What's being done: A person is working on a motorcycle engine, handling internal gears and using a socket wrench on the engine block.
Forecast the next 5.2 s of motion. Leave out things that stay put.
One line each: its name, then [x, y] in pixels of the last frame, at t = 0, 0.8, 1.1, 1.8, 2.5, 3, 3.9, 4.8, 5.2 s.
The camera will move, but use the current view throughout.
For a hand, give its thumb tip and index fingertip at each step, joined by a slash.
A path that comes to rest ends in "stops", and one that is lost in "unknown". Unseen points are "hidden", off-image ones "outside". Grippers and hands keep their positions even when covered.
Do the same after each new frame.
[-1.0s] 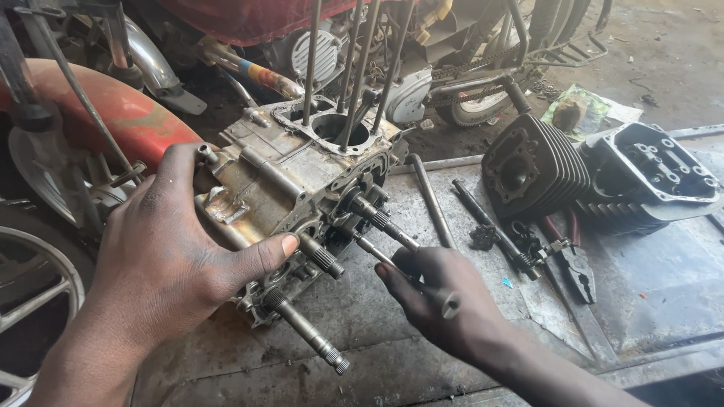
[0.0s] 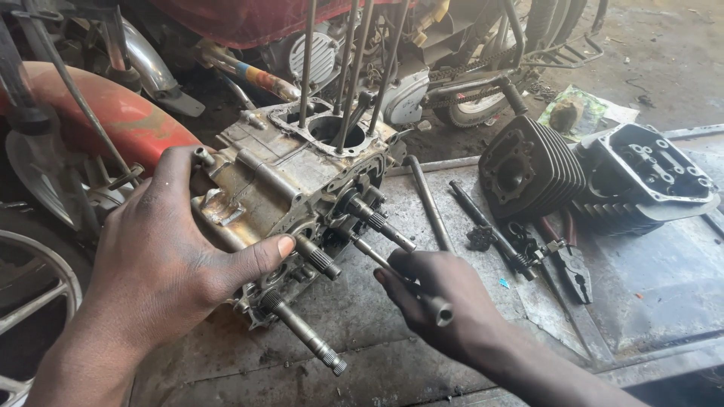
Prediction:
right hand: [379, 274]/[397, 301] [385, 253]/[382, 290] [378, 264]/[385, 299] [384, 255]/[376, 291] [382, 264]/[374, 298] [379, 266]/[383, 296] [380, 267]/[409, 296] [386, 257]/[381, 288] [383, 273]/[413, 301]

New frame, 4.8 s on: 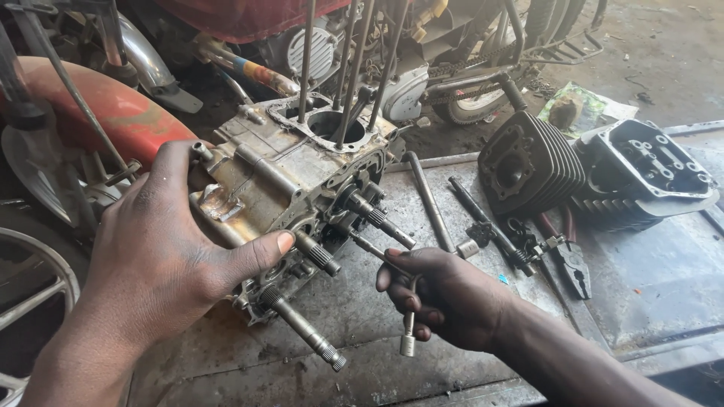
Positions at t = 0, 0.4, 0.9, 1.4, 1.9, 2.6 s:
right hand: [385, 256]/[381, 286] [383, 272]/[413, 300] [387, 257]/[379, 284] [386, 259]/[379, 285] [386, 267]/[402, 301] [382, 263]/[388, 297]

